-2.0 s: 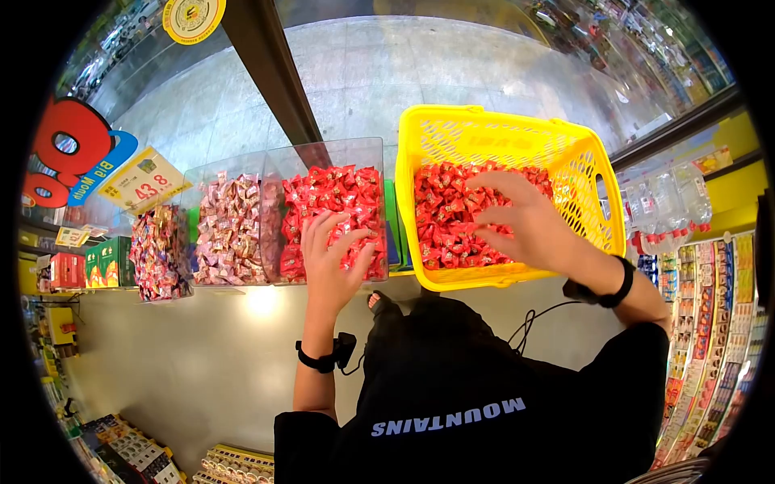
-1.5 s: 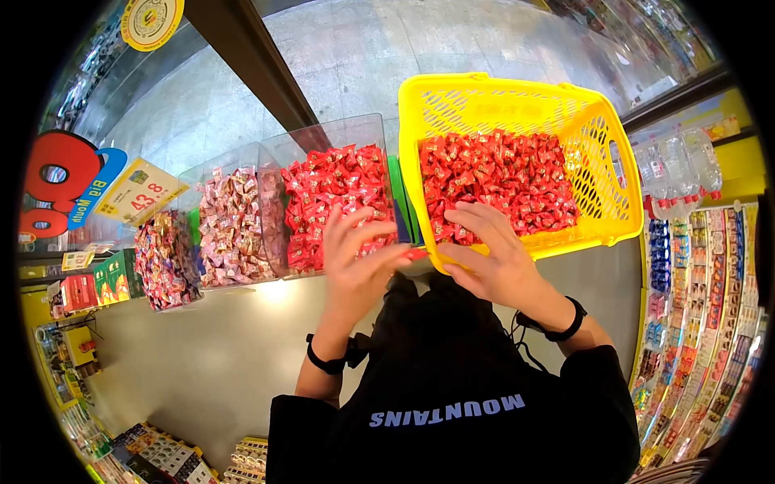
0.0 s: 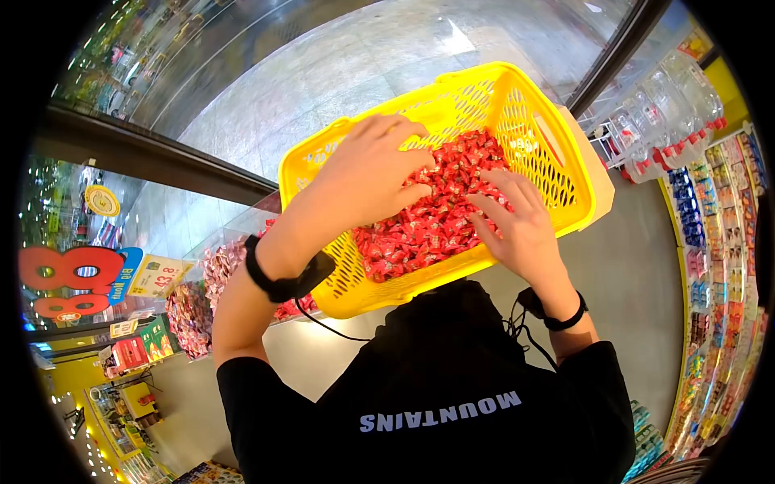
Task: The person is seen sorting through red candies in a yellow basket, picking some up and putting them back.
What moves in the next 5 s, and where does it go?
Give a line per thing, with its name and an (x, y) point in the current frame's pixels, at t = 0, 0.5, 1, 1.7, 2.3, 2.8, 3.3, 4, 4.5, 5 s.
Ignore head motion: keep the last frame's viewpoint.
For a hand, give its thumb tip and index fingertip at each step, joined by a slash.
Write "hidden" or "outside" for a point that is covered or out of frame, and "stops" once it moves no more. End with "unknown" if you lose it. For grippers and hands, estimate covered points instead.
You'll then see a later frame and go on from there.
red wrapped candy: hidden (440, 190) (450, 202) (307, 306) hidden hidden hidden hidden hidden hidden
red wrapped candy: hidden hidden hidden hidden hidden hidden hidden hidden (322, 283) (337, 279)
left hand: (421, 188)/(423, 166) (436, 211)/(433, 199) (440, 214)/(437, 203) (307, 314)/(295, 301) (253, 293)/(248, 283) (310, 285)/(298, 267) (306, 279)/(297, 269) (304, 278)/(296, 267) (336, 302)/(322, 278) (330, 280)/(329, 274)
right hand: (478, 216)/(478, 198) (477, 232)/(481, 213) (471, 229)/(475, 199) (321, 305)/(309, 296) (316, 274)/(310, 264) (331, 295)/(317, 283) (399, 233)/(394, 214) (397, 221)/(397, 207) (326, 286)/(332, 272) (342, 287)/(344, 272)

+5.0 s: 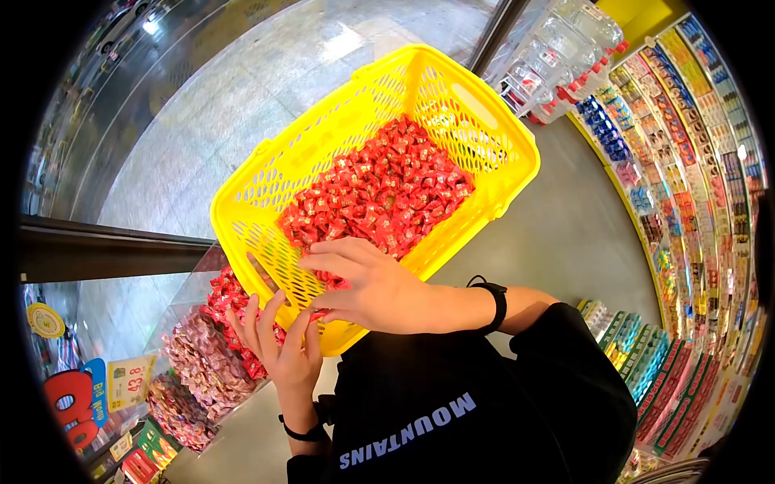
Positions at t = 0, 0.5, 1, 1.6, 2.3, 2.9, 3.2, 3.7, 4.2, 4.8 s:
red wrapped candy: (318, 315) (302, 323) hidden hidden hidden hidden hidden hidden hidden hidden
red wrapped candy: hidden hidden hidden hidden hidden (423, 185) (409, 220) (352, 251) (309, 296) hidden
left hand: (309, 319)/(306, 313) (304, 324)/(293, 323) (250, 348)/(235, 344) (259, 299)/(245, 267) (369, 212)/(371, 201) (413, 195)/(405, 189) (400, 226)/(391, 227) (348, 265)/(331, 263) (314, 312)/(300, 293) (284, 326)/(273, 322)
right hand: (328, 322)/(324, 305) (335, 318)/(324, 302) (331, 301)/(323, 293) (360, 278)/(346, 266) (442, 197)/(439, 183) (437, 210)/(434, 178) (418, 223)/(416, 189) (361, 262)/(348, 242) (326, 296)/(304, 291) (321, 295)/(309, 286)

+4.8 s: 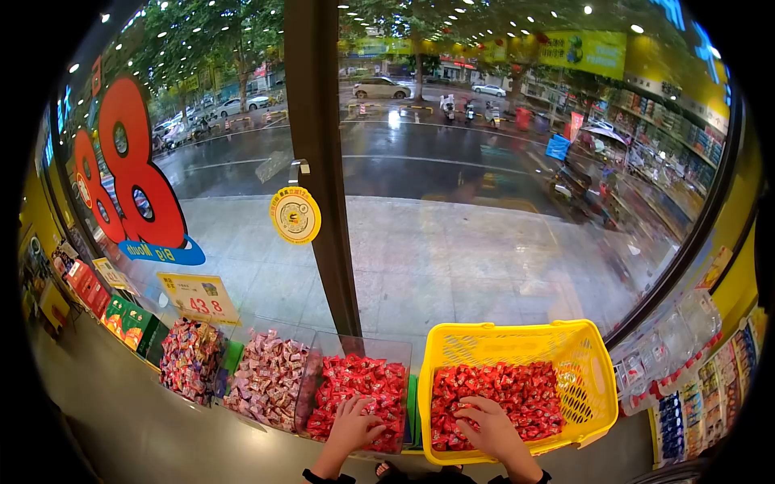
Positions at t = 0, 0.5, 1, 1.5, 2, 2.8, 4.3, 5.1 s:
left hand: (381, 426)/(377, 417) (463, 423)/(463, 408) (462, 423)/(466, 408) (463, 424)/(466, 410) (469, 431)/(466, 414) (468, 431)/(467, 420) (377, 400)/(369, 391) (509, 416)/(515, 398)
right hand: (458, 425)/(458, 415) (519, 422)/(514, 408) (480, 418)/(471, 412) (486, 414)/(485, 409) (475, 429)/(474, 420) (483, 426)/(487, 417) (523, 432)/(525, 422) (572, 413)/(576, 404)

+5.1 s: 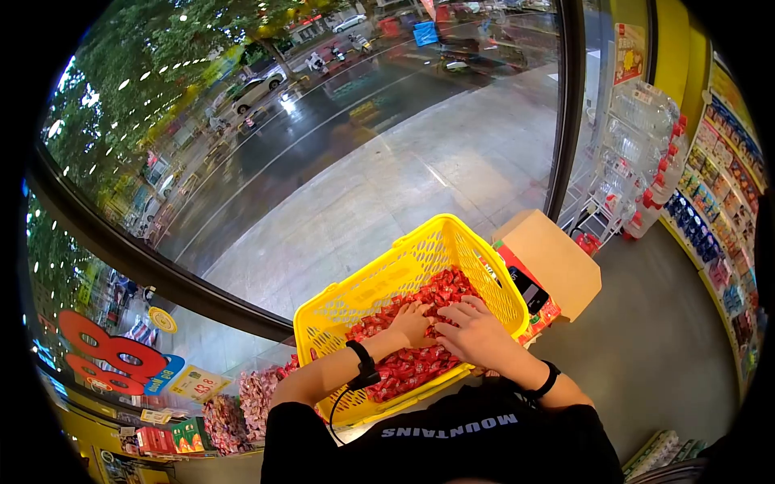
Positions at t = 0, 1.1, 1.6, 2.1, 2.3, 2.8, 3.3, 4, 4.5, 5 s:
red wrapped candy: hidden (408, 352) (341, 389) (319, 403) (302, 390) hidden hidden hidden hidden hidden
red wrapped candy: hidden hidden hidden hidden hidden hidden hidden hidden (412, 349) (344, 391)
left hand: (432, 343)/(434, 321) (402, 362)/(401, 347) (338, 395)/(335, 387) (318, 406)/(312, 398) (302, 394)/(296, 391) (289, 383)/(283, 377) (385, 326)/(388, 310) (425, 364)/(423, 347) (399, 353)/(396, 342) (341, 400)/(335, 390)
right hand: (440, 341)/(440, 330) (419, 358)/(419, 350) (348, 395)/(347, 389) (329, 407)/(324, 402) (332, 406)/(328, 398) (372, 387)/(370, 376) (432, 347)/(432, 337) (432, 348)/(435, 340) (408, 360)/(409, 343) (350, 398)/(349, 391)

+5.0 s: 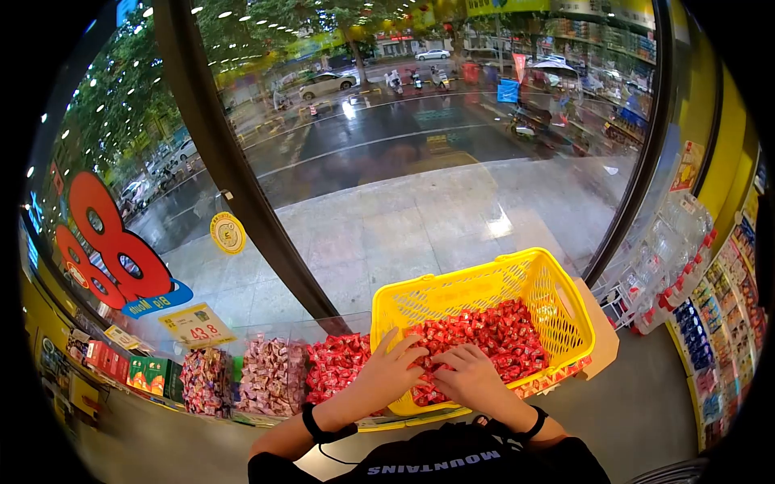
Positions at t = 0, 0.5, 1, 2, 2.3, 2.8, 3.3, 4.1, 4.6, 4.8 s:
red wrapped candy: (429, 376) (385, 389) (369, 386) hidden hidden hidden hidden hidden hidden hidden
red wrapped candy: hidden hidden hidden hidden hidden (431, 375) (403, 385) hidden hidden hidden
left hand: (421, 386)/(415, 375) (378, 393)/(377, 389) (362, 391)/(356, 385) (428, 388)/(427, 368) (427, 388)/(425, 369) (431, 385)/(423, 375) (402, 392)/(395, 385) (347, 377)/(338, 370) (425, 365)/(426, 349) (472, 339)/(476, 324)
right hand: (435, 385)/(438, 376) (390, 394)/(389, 386) (383, 397)/(380, 386) (472, 364)/(462, 363) (461, 363)/(469, 357) (439, 382)/(437, 371) (411, 392)/(409, 382) (430, 389)/(426, 378) (482, 368)/(478, 359) (511, 363)/(513, 356)

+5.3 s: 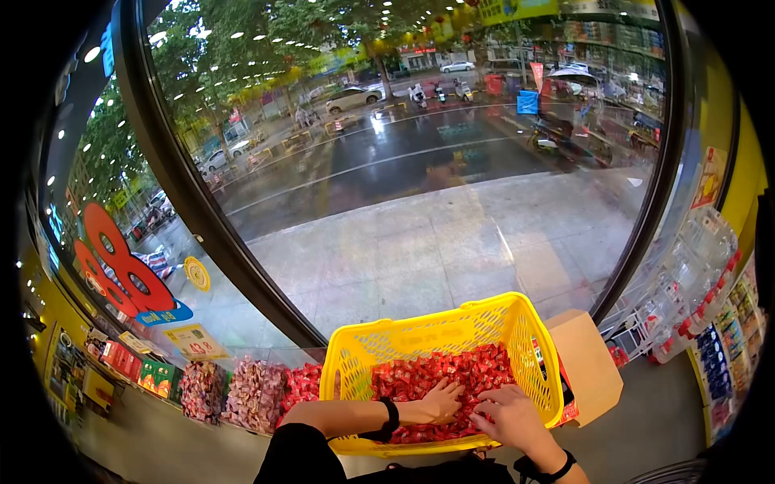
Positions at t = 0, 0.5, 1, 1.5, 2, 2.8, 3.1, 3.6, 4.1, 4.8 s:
red wrapped candy: hidden hidden (427, 416) (348, 421) (322, 425) hidden hidden hidden hidden hidden
left hand: (453, 422)/(456, 406) (451, 421)/(453, 406) (412, 425)/(415, 408) (347, 428)/(348, 414) (320, 431)/(317, 418) (295, 404)/(288, 389) (357, 434)/(358, 416) (361, 423)/(355, 407) (360, 423)/(355, 406) (365, 429)/(362, 413)
right hand: (474, 418)/(479, 411) (476, 412)/(481, 403) (420, 425)/(424, 416) (346, 430)/(348, 417) (327, 433)/(324, 424) (359, 436)/(356, 425) (370, 405)/(366, 389) (408, 409)/(403, 402) (409, 401)/(408, 397) (348, 425)/(347, 416)

